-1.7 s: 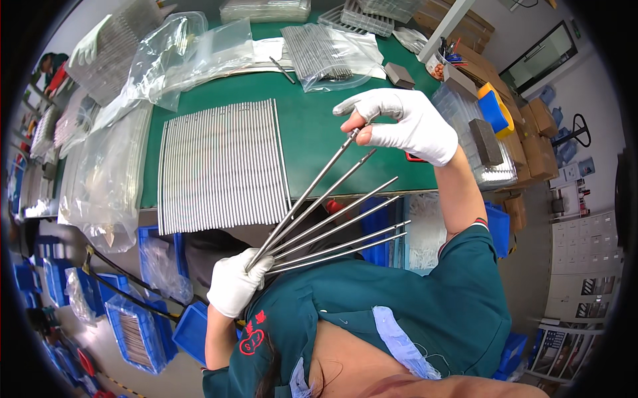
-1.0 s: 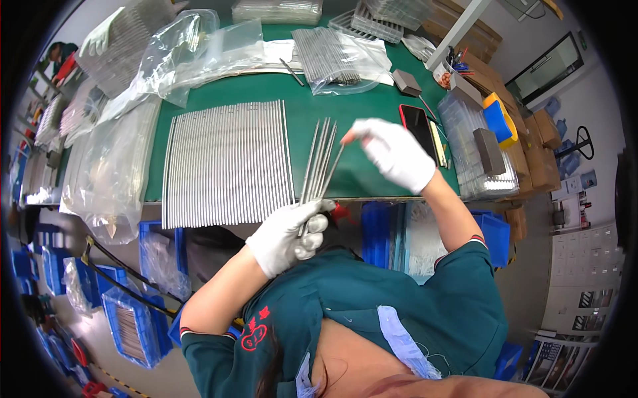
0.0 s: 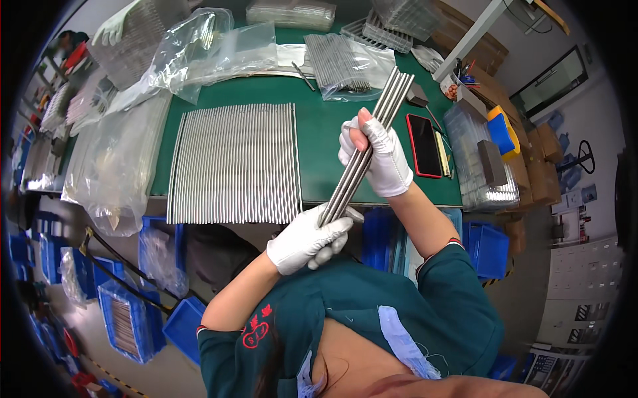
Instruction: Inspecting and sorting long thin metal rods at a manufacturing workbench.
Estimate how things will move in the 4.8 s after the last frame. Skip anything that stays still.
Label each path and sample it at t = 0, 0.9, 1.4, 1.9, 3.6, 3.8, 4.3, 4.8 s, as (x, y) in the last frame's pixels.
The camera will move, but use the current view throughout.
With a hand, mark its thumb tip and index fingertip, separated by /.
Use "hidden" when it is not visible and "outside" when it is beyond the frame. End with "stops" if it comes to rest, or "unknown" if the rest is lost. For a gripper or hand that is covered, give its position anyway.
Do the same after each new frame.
bunch of thin metal rods: (367, 147) (288, 170) (300, 186) (302, 193) (295, 192) (316, 202) (318, 210) (323, 212)
small metal ring gauge: hidden (380, 126) (395, 150) (393, 168) (395, 141) (373, 141) (384, 139) (376, 156)
left hand: (348, 215)/(353, 213) (266, 236)/(269, 236) (263, 253)/(264, 252) (260, 259)/(261, 257) (265, 253)/(268, 246) (268, 259)/(274, 255) stops
right hand: (365, 107)/(360, 145) (384, 131)/(373, 125) (387, 171)/(383, 145) (389, 192)/(387, 167) (395, 150)/(384, 134) (376, 149)/(367, 131) (382, 156)/(375, 139) (381, 179)/(371, 156)

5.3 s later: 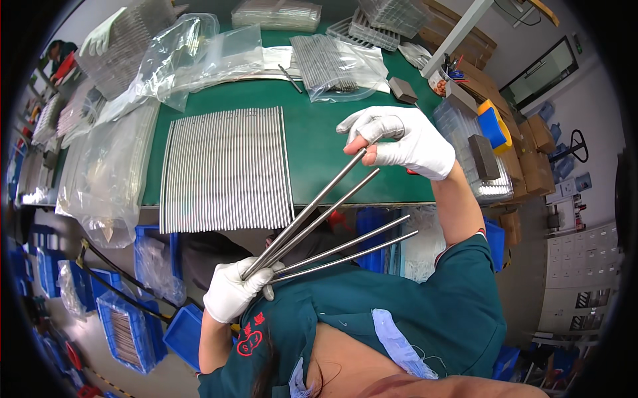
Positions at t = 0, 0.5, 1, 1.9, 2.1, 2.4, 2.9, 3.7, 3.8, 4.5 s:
bunch of thin metal rods: (319, 223) (323, 223) (323, 228) (359, 167) (352, 170) stops
bunch of thin metal rods: hidden hidden hidden hidden hidden hidden (283, 166) (282, 189) (281, 187) (290, 185)
small metal ring gauge: (366, 148) (371, 150) (381, 149) hidden hidden hidden hidden hidden hidden hidden
left hand: (272, 271)/(277, 266) (273, 271)/(279, 265) (275, 272)/(278, 267) (340, 209)/(348, 210) (364, 198)/(377, 210) (362, 199)/(370, 209) (283, 214)/(308, 217) (282, 220)/(303, 219) (279, 218)/(300, 216) (287, 234)/(298, 239)
right hand: (368, 171)/(358, 150) (376, 174)/(364, 148) (390, 159)/(379, 143) (344, 160)/(339, 168) (347, 155)/(340, 159) (343, 158)/(343, 153) (331, 160)/(333, 157) (273, 135)/(275, 131) (269, 131)/(272, 126) (300, 109)/(298, 106)

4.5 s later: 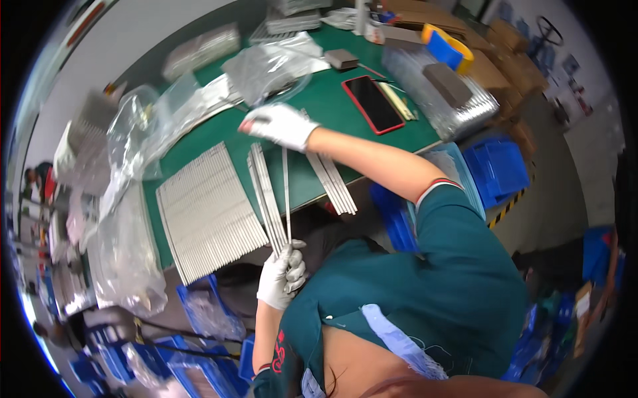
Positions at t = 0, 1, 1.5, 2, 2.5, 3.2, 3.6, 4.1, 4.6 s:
bunch of thin metal rods: (271, 199) (244, 211) (239, 209) (254, 206) (258, 211) (268, 214) (268, 219) (276, 222) (281, 224)
small metal ring gauge: hidden (299, 153) (298, 147) (303, 136) (288, 148) (305, 152) (298, 154) (310, 176) (306, 154)
right hand: (247, 129)/(248, 126) (299, 157)/(292, 150) (306, 143)/(290, 142) (304, 145)/(297, 137) (288, 157)/(285, 147) (308, 164)/(304, 154) (300, 163)/(291, 154) (319, 187)/(309, 175) (313, 167)/(301, 155)

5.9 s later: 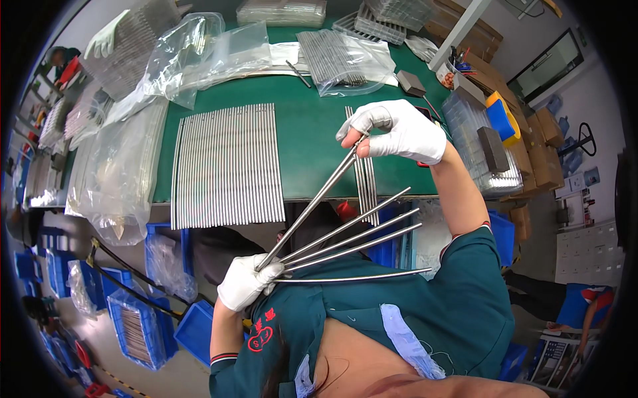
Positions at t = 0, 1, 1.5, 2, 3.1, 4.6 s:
bunch of thin metal rods: (334, 227) (323, 204) (318, 184) (350, 109) (268, 158) (277, 177)
small metal ring gauge: (358, 142) hidden hidden hidden (344, 108) (364, 148)
left hand: (283, 264)/(281, 272) (286, 245)/(288, 256) (330, 189)/(345, 206) (320, 194)/(317, 173) (259, 230)/(264, 227) (256, 241)/(257, 239)
right hand: (361, 155)/(353, 139) (423, 62)/(410, 60) (320, 188)/(305, 180) (323, 101)/(334, 124) (348, 115)/(335, 112) (362, 159)/(362, 146)

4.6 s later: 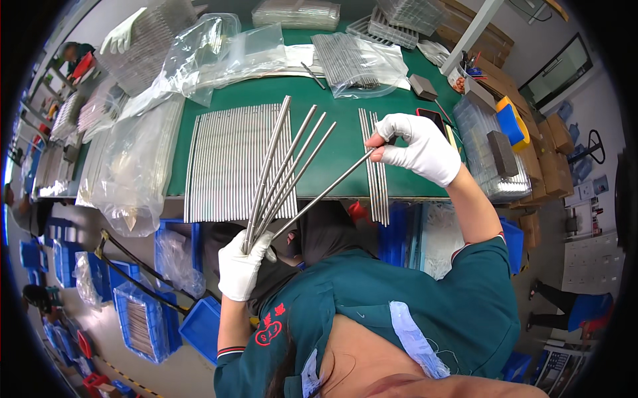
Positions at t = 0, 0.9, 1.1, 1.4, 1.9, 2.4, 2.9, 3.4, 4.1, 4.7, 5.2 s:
bunch of thin metal rods: (291, 174) (306, 188) (306, 190) (314, 192) (318, 195) (330, 208) (337, 217) (339, 217) (341, 211) (377, 178) (351, 150)
small metal ring gauge: (377, 148) (364, 144) (371, 131) (363, 139) (365, 135) (361, 125) (360, 139) (366, 143) (372, 127) hidden hidden
left hand: (268, 237)/(269, 234) (271, 245)/(274, 243) (269, 243)/(274, 242) (274, 245)/(279, 246) (280, 246)/(282, 243) (284, 254)/(290, 258) (288, 258)/(296, 264) (291, 258)/(295, 265) (296, 255)/(301, 261) (344, 238)/(340, 234) (330, 200)/(353, 204)
right hand: (375, 158)/(375, 146) (367, 152)/(360, 141) (373, 138)/(367, 126) (367, 145)/(360, 134) (370, 148)/(366, 133) (366, 131)/(362, 119) (366, 144)/(359, 131) (371, 155)/(365, 139) (373, 134)/(366, 126) (357, 203)/(339, 187) (336, 149)/(341, 142)

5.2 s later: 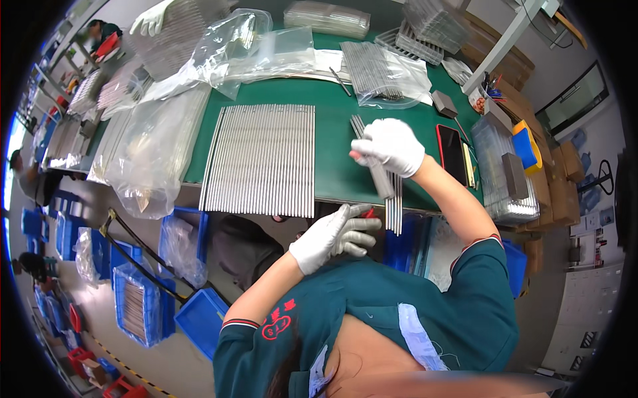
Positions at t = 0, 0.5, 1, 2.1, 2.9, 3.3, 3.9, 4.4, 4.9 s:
bunch of thin metal rods: (372, 157) (359, 173) (372, 175) (377, 178) stops
bunch of thin metal rods: hidden (308, 160) (308, 161) (317, 178) (355, 143) (342, 135) (337, 147) (300, 169) (299, 170)
small metal ring gauge: hidden hidden hidden hidden hidden hidden hidden (378, 134) (381, 155)
left hand: (348, 203)/(368, 210) (365, 210)/(375, 216) (299, 198)/(320, 205) (317, 213)/(330, 215) (318, 217)/(313, 222) (306, 215)/(309, 223) (306, 219)/(315, 223) (292, 229)/(301, 240) (272, 227)/(278, 230)
right hand: (358, 156)/(363, 149) (360, 182)/(352, 175) (357, 160)/(354, 159) (356, 145)/(349, 145) (401, 110)/(394, 106) (409, 83)/(397, 74) (407, 100)/(404, 84) (383, 138)/(373, 123) (383, 164)/(377, 152)

